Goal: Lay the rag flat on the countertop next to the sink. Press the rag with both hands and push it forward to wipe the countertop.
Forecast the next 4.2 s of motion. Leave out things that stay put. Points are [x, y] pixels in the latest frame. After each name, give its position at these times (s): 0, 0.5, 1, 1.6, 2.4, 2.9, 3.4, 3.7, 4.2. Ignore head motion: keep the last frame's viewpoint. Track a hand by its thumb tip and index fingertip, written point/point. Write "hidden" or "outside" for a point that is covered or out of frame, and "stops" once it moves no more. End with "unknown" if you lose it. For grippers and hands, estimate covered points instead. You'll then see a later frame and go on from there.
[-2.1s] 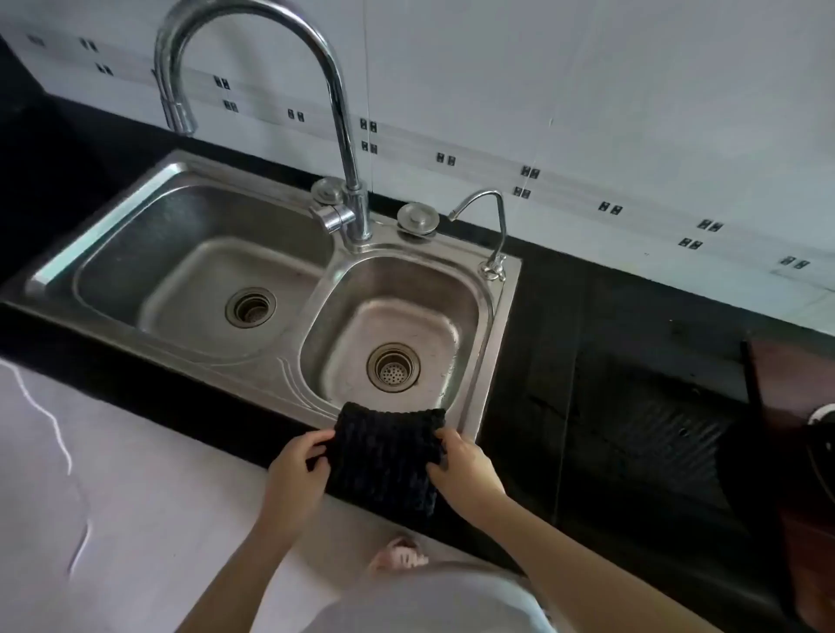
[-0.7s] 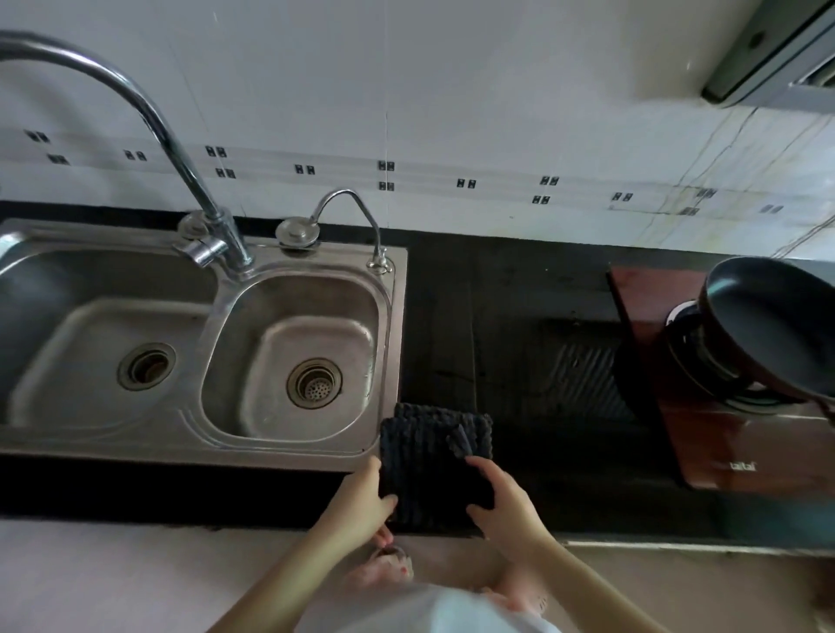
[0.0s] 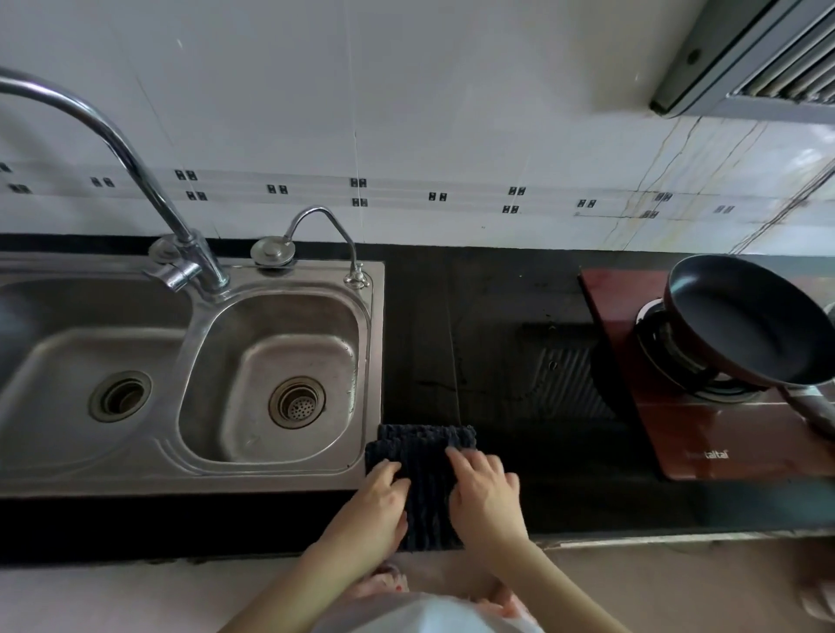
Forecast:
dark navy textured rag: [423, 483] [423, 484] [424, 482] [424, 479] [425, 455] [426, 440] [426, 429] [426, 418] [425, 400]
left hand: [406, 501]/[411, 469] [416, 509]/[422, 459] [412, 502]/[418, 445] [433, 527]/[423, 444] [426, 481]/[425, 422] [426, 463]/[425, 409] [428, 453]/[425, 399] [427, 442]/[423, 390] [426, 426]/[424, 374]
right hand: [455, 478]/[449, 438] [443, 524]/[429, 460] [438, 502]/[435, 443] [424, 498]/[432, 438] [424, 475]/[434, 418] [430, 460]/[436, 407] [429, 447]/[434, 395] [431, 438]/[435, 386] [430, 423]/[431, 371]

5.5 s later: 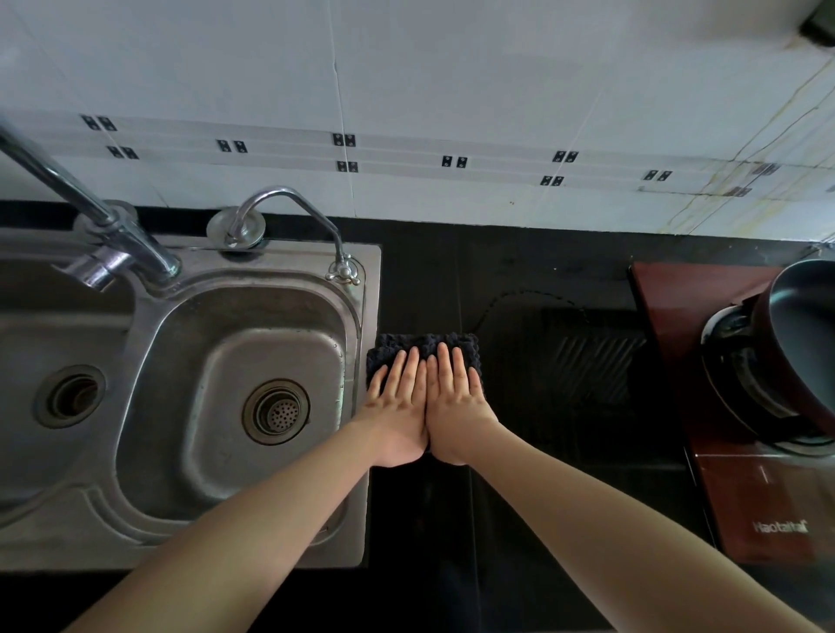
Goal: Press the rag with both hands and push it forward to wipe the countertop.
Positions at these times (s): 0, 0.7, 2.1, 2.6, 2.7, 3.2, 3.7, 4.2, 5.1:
dark navy textured rag: [424, 389] [426, 370] [423, 322] [425, 289] [426, 283] [428, 256] [429, 255] [430, 253] [467, 257]
left hand: [423, 420]/[424, 358] [423, 396]/[423, 338] [420, 346]/[422, 292] [427, 307]/[424, 259] [428, 300]/[424, 253] [428, 272]/[428, 228] [427, 266]/[428, 225] [433, 261]/[426, 227] [472, 253]/[464, 229]
right hand: [432, 421]/[432, 354] [435, 396]/[434, 335] [429, 343]/[433, 291] [431, 307]/[433, 258] [432, 301]/[434, 252] [432, 274]/[438, 226] [435, 276]/[439, 224] [438, 270]/[438, 224] [480, 264]/[476, 231]

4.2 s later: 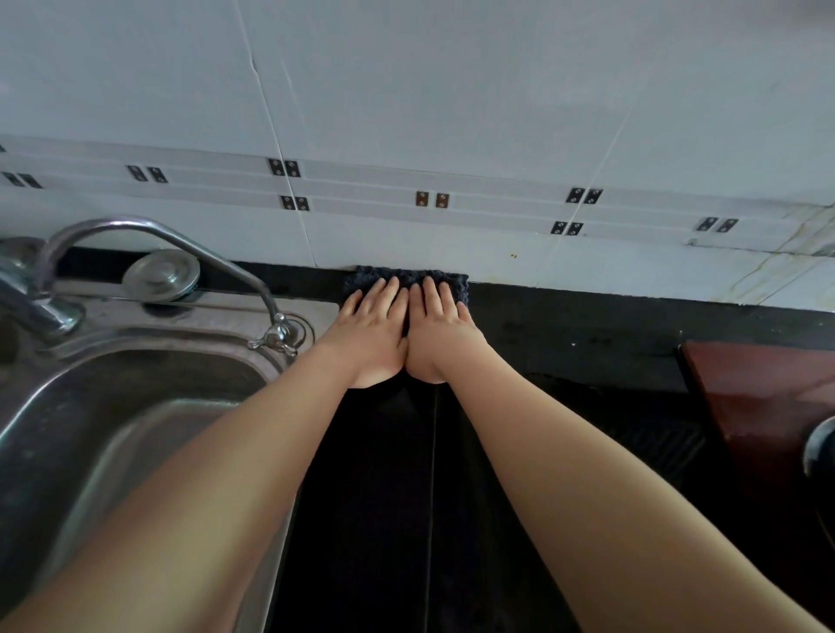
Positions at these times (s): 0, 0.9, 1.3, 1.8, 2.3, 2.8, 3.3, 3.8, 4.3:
dark navy textured rag: [406, 316] [453, 323] [453, 323] [450, 330] [449, 343] [447, 369] [445, 385] [444, 412] [441, 444]
left hand: [407, 326]/[403, 282] [460, 319]/[452, 286] [452, 314]/[452, 279] [448, 321]/[450, 286] [445, 333]/[449, 297] [445, 357]/[447, 318] [444, 374]/[446, 331] [442, 399]/[443, 353] [439, 432]/[440, 382]
right hand: [414, 338]/[418, 279] [470, 334]/[468, 290] [459, 323]/[469, 287] [457, 330]/[470, 294] [457, 345]/[470, 306] [455, 372]/[468, 329] [454, 388]/[467, 344] [451, 413]/[466, 366] [449, 448]/[465, 394]

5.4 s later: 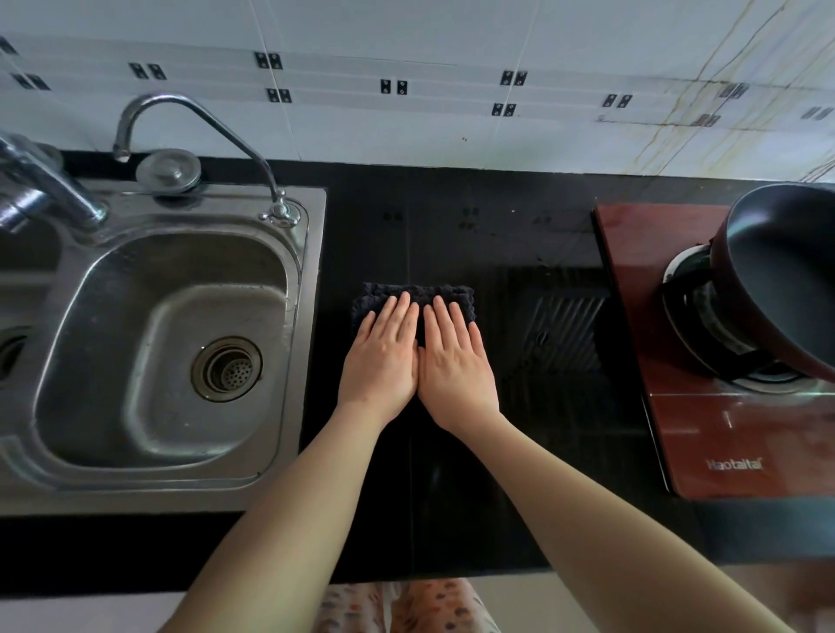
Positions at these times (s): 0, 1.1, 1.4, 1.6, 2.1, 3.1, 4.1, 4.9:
dark navy textured rag: [414, 345] [413, 416] [413, 437] [411, 451] [402, 496] [396, 512] [454, 510] [467, 499]
left hand: [412, 335]/[409, 296] [411, 409]/[409, 362] [410, 431]/[408, 383] [410, 449]/[405, 399] [400, 502]/[400, 443] [385, 550]/[385, 492] [458, 536]/[443, 485] [474, 532]/[455, 478]
right hand: [419, 345]/[431, 306] [420, 420]/[431, 374] [418, 443]/[429, 395] [420, 458]/[430, 408] [410, 507]/[424, 451] [406, 544]/[417, 484] [474, 539]/[473, 474] [481, 535]/[481, 469]

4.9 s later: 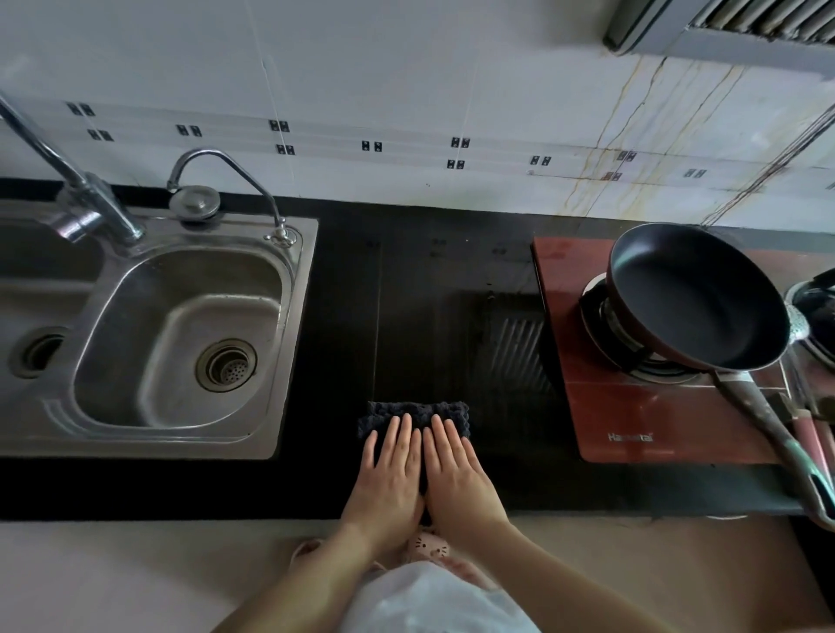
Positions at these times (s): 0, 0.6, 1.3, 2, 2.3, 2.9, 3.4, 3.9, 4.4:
dark navy textured rag: [416, 459] [412, 425] [416, 373] [415, 345] [416, 330] [419, 299] [419, 270] [421, 244] [420, 236]
left hand: [418, 481]/[408, 444] [420, 437]/[414, 388] [429, 396]/[413, 334] [429, 370]/[412, 309] [429, 353]/[416, 293] [424, 321]/[416, 264] [425, 289]/[417, 238] [428, 262]/[420, 211] [431, 252]/[422, 205]
right hand: [426, 490]/[429, 437] [423, 437]/[420, 389] [425, 394]/[418, 337] [428, 366]/[418, 305] [428, 353]/[421, 294] [421, 322]/[421, 269] [431, 288]/[424, 243] [434, 266]/[423, 219] [433, 253]/[423, 214]

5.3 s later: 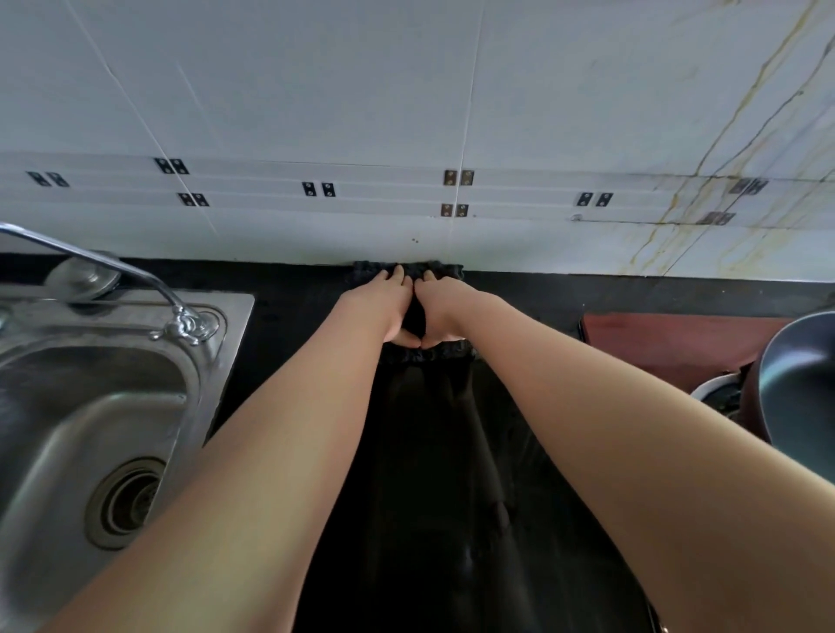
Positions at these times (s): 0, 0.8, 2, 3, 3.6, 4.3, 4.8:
dark navy textured rag: [411, 313] [441, 316] [445, 344] [445, 433] [435, 493] [429, 569] [421, 608]
left hand: [415, 342]/[407, 271] [451, 349]/[441, 277] [453, 369]/[439, 305] [454, 470]/[437, 382] [455, 537]/[432, 438] [455, 624]/[428, 502] outside/[426, 535]
right hand: [422, 341]/[416, 276] [460, 344]/[446, 285] [462, 372]/[451, 305] [463, 477]/[459, 378] [464, 533]/[455, 436] [459, 617]/[453, 499] outside/[450, 530]

